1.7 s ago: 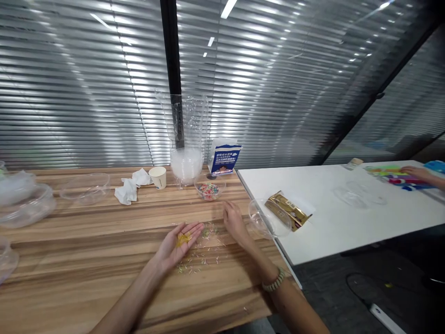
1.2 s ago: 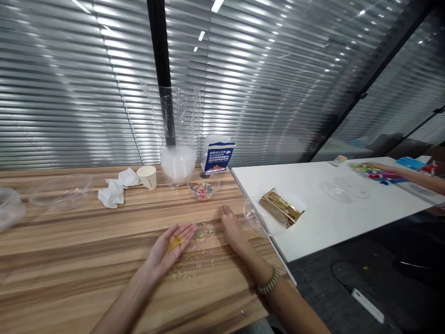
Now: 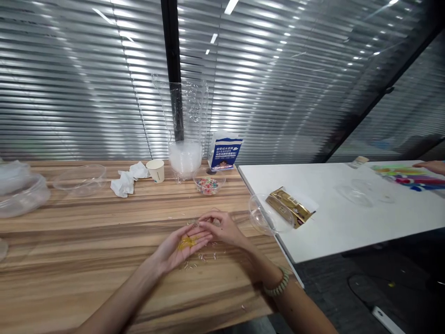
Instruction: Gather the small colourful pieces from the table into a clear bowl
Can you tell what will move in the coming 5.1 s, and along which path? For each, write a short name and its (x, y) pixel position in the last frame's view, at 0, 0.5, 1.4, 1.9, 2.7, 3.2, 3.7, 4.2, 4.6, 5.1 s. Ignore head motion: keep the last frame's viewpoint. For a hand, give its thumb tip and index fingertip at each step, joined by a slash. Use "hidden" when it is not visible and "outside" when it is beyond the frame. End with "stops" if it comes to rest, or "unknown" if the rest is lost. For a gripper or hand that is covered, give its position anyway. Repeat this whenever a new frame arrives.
bunch of small yellow pieces: (186, 243) (178, 232) (186, 241) (162, 222) (159, 219) (161, 221) (163, 222) (175, 229) (180, 237) (180, 236)
left hand: (193, 227)/(204, 226) (183, 220)/(190, 214) (193, 227)/(202, 227) (167, 211)/(172, 205) (164, 210)/(168, 202) (165, 211)/(170, 203) (168, 212)/(173, 203) (182, 219)/(191, 217) (190, 225)/(198, 225) (189, 224)/(195, 223)
right hand: (201, 222)/(199, 221) (225, 227)/(219, 229) (201, 228)/(200, 229) (203, 237)/(197, 226) (204, 231)/(201, 233) (206, 230)/(202, 232) (204, 227)/(203, 230) (205, 228)/(205, 229) (203, 222)/(201, 225) (199, 224)/(192, 224)

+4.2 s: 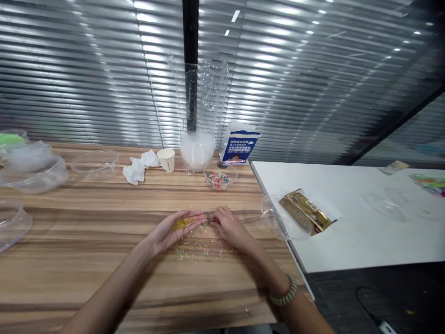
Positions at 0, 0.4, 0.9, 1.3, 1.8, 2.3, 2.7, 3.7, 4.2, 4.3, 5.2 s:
bunch of small yellow pieces: (181, 224) (187, 232) (187, 231) hidden hidden hidden (176, 224) (177, 224) (189, 234) (190, 232) hidden
left hand: (189, 214)/(199, 213) (197, 220)/(205, 222) (196, 219)/(203, 220) (184, 213)/(187, 204) (186, 213)/(189, 204) (185, 211)/(188, 205) (186, 211)/(189, 205) (189, 213)/(192, 207) (197, 218)/(204, 220) (195, 218)/(200, 219) (188, 215)/(190, 211)
right hand: (212, 225)/(212, 226) (210, 219)/(209, 222) (207, 222)/(199, 221) (208, 235)/(205, 230) (206, 235)/(205, 235) (200, 238)/(197, 233) (201, 237)/(198, 235) (205, 231)/(202, 234) (202, 222)/(203, 225) (200, 224)/(200, 226) (207, 228)/(202, 224)

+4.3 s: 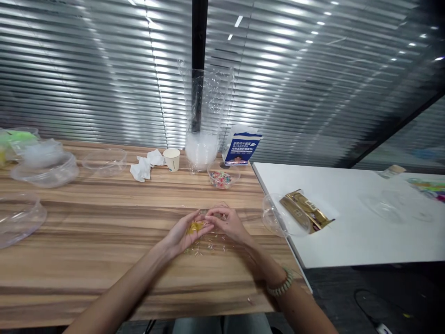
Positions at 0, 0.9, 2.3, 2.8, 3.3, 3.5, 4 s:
bunch of small yellow pieces: (196, 226) hidden (186, 222) (194, 225) (193, 229) (194, 226) (188, 222)
left hand: (201, 214)/(206, 214) (193, 211)/(196, 207) (189, 205)/(199, 206) (200, 213)/(206, 214) (201, 214)/(203, 217) (200, 214)/(201, 216) (194, 208)/(205, 212)
right hand: (206, 218)/(205, 221) (211, 224)/(207, 220) (208, 224)/(206, 224) (206, 226)/(200, 221) (207, 226)/(204, 229) (207, 225)/(203, 226) (215, 217)/(213, 220)

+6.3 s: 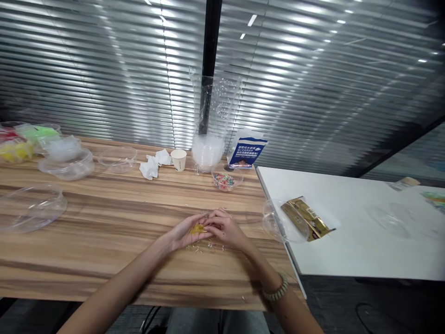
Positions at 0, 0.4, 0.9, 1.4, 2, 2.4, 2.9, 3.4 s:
left hand: (209, 216)/(211, 217) (208, 215)/(207, 218) (206, 214)/(207, 216) (206, 216)/(209, 215) (205, 222)/(207, 217) (203, 222)/(203, 216) (187, 200)/(176, 210) (171, 202)/(163, 211)
right hand: (205, 227)/(202, 227) (204, 227)/(201, 229) (205, 224)/(203, 227) (208, 219)/(206, 223) (208, 219)/(204, 223) (212, 218)/(206, 221) (216, 211)/(210, 213) (207, 223)/(205, 226)

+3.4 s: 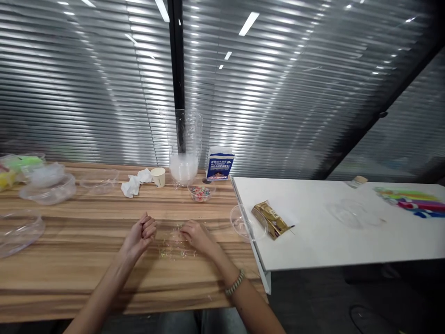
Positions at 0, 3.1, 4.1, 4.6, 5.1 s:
clear plastic bowl: (248, 223) (247, 226) (117, 229) (134, 219) (134, 219)
bunch of small yellow pieces: hidden hidden (117, 234) (137, 223) (137, 223)
small multicoloured pieces: (175, 245) (175, 245) (175, 245) (175, 245) (192, 239)
left hand: (147, 216)/(139, 225) (240, 239)/(244, 240) (108, 261)/(102, 242) (135, 262)/(140, 241) (186, 248)/(185, 223)
right hand: (182, 233)/(180, 237) outside (207, 212)/(205, 210) (190, 230)/(190, 219) (192, 220)/(187, 216)

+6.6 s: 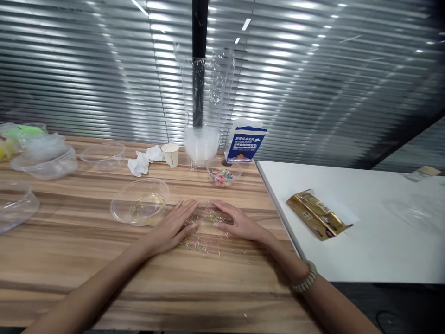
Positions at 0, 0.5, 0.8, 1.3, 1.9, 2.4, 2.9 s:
left hand: (195, 228)/(200, 203) (197, 239)/(205, 214) (196, 235)/(205, 214) (197, 233)/(206, 215) (199, 237)/(208, 222) (197, 233)/(206, 220) (196, 232)/(206, 220)
right hand: (214, 228)/(210, 203) (219, 226)/(213, 207) (219, 227)/(212, 210) (219, 226)/(212, 209) (222, 223)/(214, 212) (223, 221)/(216, 212) (224, 220)/(216, 214)

